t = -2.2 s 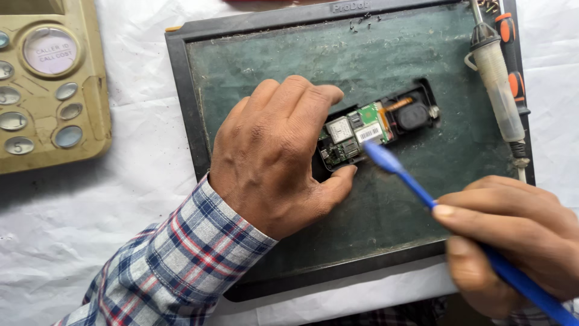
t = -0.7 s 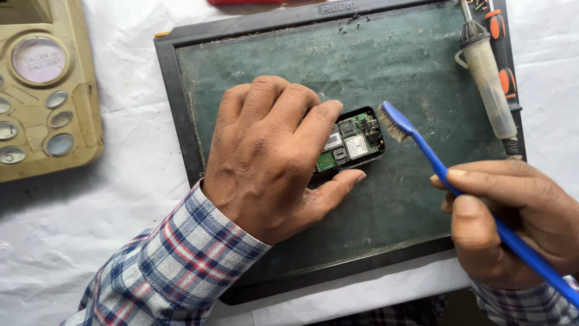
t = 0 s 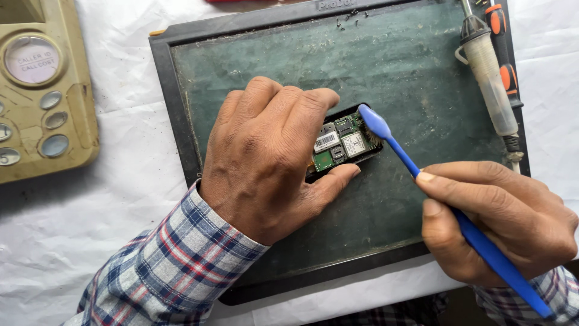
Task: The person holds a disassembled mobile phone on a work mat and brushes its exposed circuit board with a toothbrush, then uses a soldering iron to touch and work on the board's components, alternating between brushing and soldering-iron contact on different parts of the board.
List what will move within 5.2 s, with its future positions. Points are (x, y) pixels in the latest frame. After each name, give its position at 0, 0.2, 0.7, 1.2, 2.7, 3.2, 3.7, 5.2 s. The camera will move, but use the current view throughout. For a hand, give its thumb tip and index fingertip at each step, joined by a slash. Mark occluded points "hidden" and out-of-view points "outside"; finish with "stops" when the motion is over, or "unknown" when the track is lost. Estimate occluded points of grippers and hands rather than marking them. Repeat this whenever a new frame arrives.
disassembled mobile phone: (320, 146) (320, 146) (320, 146) (319, 145) (320, 146) (321, 146) (322, 146) (342, 155)
blue toothbrush: (455, 212) (474, 222) (474, 217) (477, 232) (454, 232) (460, 236) (468, 233) (453, 228)
left hand: (349, 175)/(334, 98) (349, 174)/(326, 129) (349, 176)/(321, 139) (349, 171)/(321, 135) (347, 175)/(320, 138) (350, 175)/(322, 137) (350, 173)/(320, 137) (364, 186)/(347, 102)
right hand: (439, 192)/(437, 175) (450, 195)/(450, 180) (452, 198)/(454, 179) (456, 215)/(449, 200) (427, 202)/(441, 189) (436, 203)/(450, 192) (433, 212)/(442, 179) (416, 191)/(424, 177)

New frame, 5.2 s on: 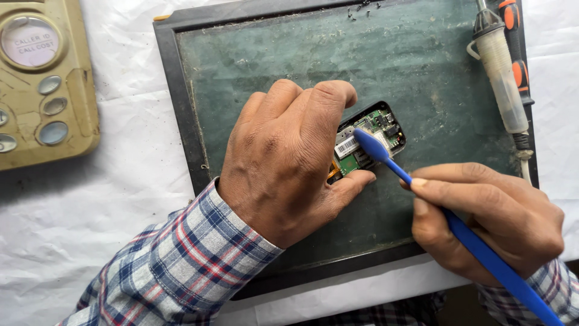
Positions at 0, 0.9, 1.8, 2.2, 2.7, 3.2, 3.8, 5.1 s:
disassembled mobile phone: (346, 150) (346, 150) (344, 139) (344, 139) (345, 139) (346, 139) (353, 130) (355, 129)
blue toothbrush: (457, 226) (455, 222) (471, 224) (471, 222) (474, 228) (479, 227) (471, 234) (451, 226)
left hand: (367, 183)/(355, 96) (367, 181)/(354, 92) (354, 167)/(348, 82) (354, 167)/(348, 80) (355, 167)/(349, 84) (355, 166)/(350, 82) (345, 163)/(343, 77) (347, 162)/(340, 76)
right hand: (420, 188)/(428, 174) (421, 188)/(422, 171) (423, 194)/(432, 178) (421, 191)/(431, 170) (422, 192)/(433, 176) (434, 195)/(443, 173) (421, 207)/(431, 185) (410, 202)/(412, 172)

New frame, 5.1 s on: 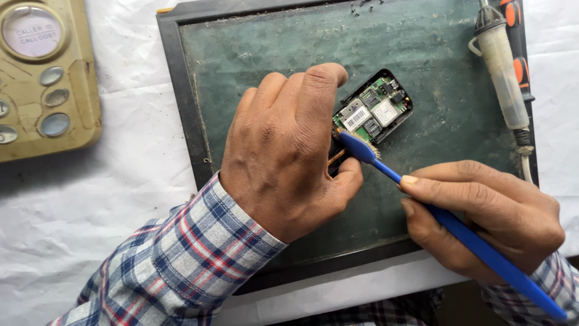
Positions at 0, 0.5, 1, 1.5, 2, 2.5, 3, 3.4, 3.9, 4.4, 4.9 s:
blue toothbrush: (451, 223) (445, 206) (462, 228) (437, 197) (465, 228) (471, 237) (473, 229) (467, 231) (467, 222) (477, 210) (470, 217)
left hand: (348, 159)/(342, 72) (351, 156)/(341, 66) (353, 155)/(340, 65) (354, 156)/(336, 51) (353, 154)/(336, 51) (355, 155)/(336, 56) (352, 159)/(336, 56) (351, 157)/(336, 60) stops
right hand: (410, 199)/(412, 170) (403, 191)/(404, 157) (422, 213)/(418, 177) (400, 186)/(401, 152) (427, 210)/(423, 181) (435, 210)/(435, 189) (432, 215)/(435, 177) (434, 203)/(436, 181) (431, 192)/(432, 168) (449, 190)/(444, 171) (434, 198)/(430, 175)

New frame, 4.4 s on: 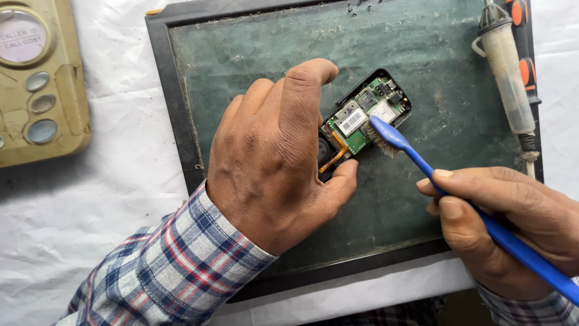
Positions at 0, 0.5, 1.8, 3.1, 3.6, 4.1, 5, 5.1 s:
right hand: (451, 193)/(446, 174) (435, 202)/(431, 178) (442, 190)/(442, 166) (450, 189)/(460, 163) (451, 188)/(462, 162) (450, 190)/(457, 161) (448, 187)/(456, 158) (447, 187)/(458, 158)

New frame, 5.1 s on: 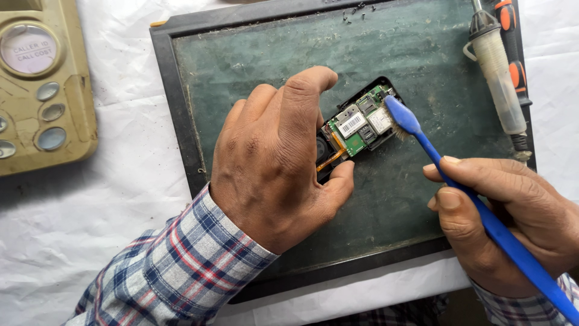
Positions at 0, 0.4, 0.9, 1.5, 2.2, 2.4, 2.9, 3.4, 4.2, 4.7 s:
blue toothbrush: (485, 211) (484, 211) (469, 218) (472, 218) (474, 220) (468, 215) (452, 226) (463, 223) (464, 225) (486, 212)
right hand: (445, 188)/(455, 159) (446, 185)/(452, 159) (433, 189)/(434, 165) (437, 187)/(439, 165) (445, 187)/(442, 171) (437, 185)/(436, 165) (419, 205)/(427, 178) (429, 201)/(430, 176) (429, 205)/(430, 181) (461, 184)/(468, 169)

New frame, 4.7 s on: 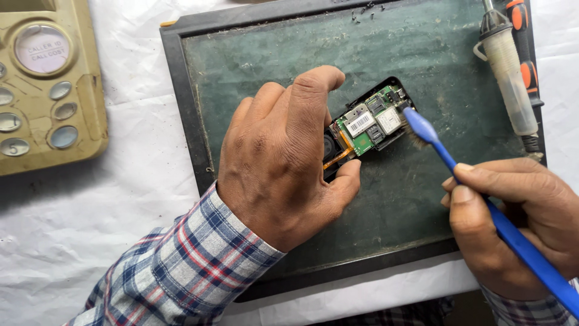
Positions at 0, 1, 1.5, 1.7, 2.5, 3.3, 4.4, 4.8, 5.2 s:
disassembled mobile phone: (360, 128) (360, 128) (360, 128) (361, 127) (357, 127) (356, 127) (354, 140) stops
blue toothbrush: (495, 214) (506, 215) (500, 207) (500, 208) (506, 183) (516, 142) (540, 165) (510, 197) (510, 158)
left hand: (348, 163)/(338, 72) (347, 164)/(340, 74) (348, 164)/(340, 75) (348, 163)/(341, 73) (351, 163)/(335, 74) (346, 156)/(339, 71) (368, 176)/(372, 63) stops
right hand: (469, 185)/(476, 170) (476, 183)/(486, 168) (471, 177)/(485, 160) (470, 179)/(480, 164) (477, 162)/(496, 147) (488, 140)/(495, 92) (575, 195)/(568, 177) (494, 196)/(506, 168) (503, 144)/(497, 140)

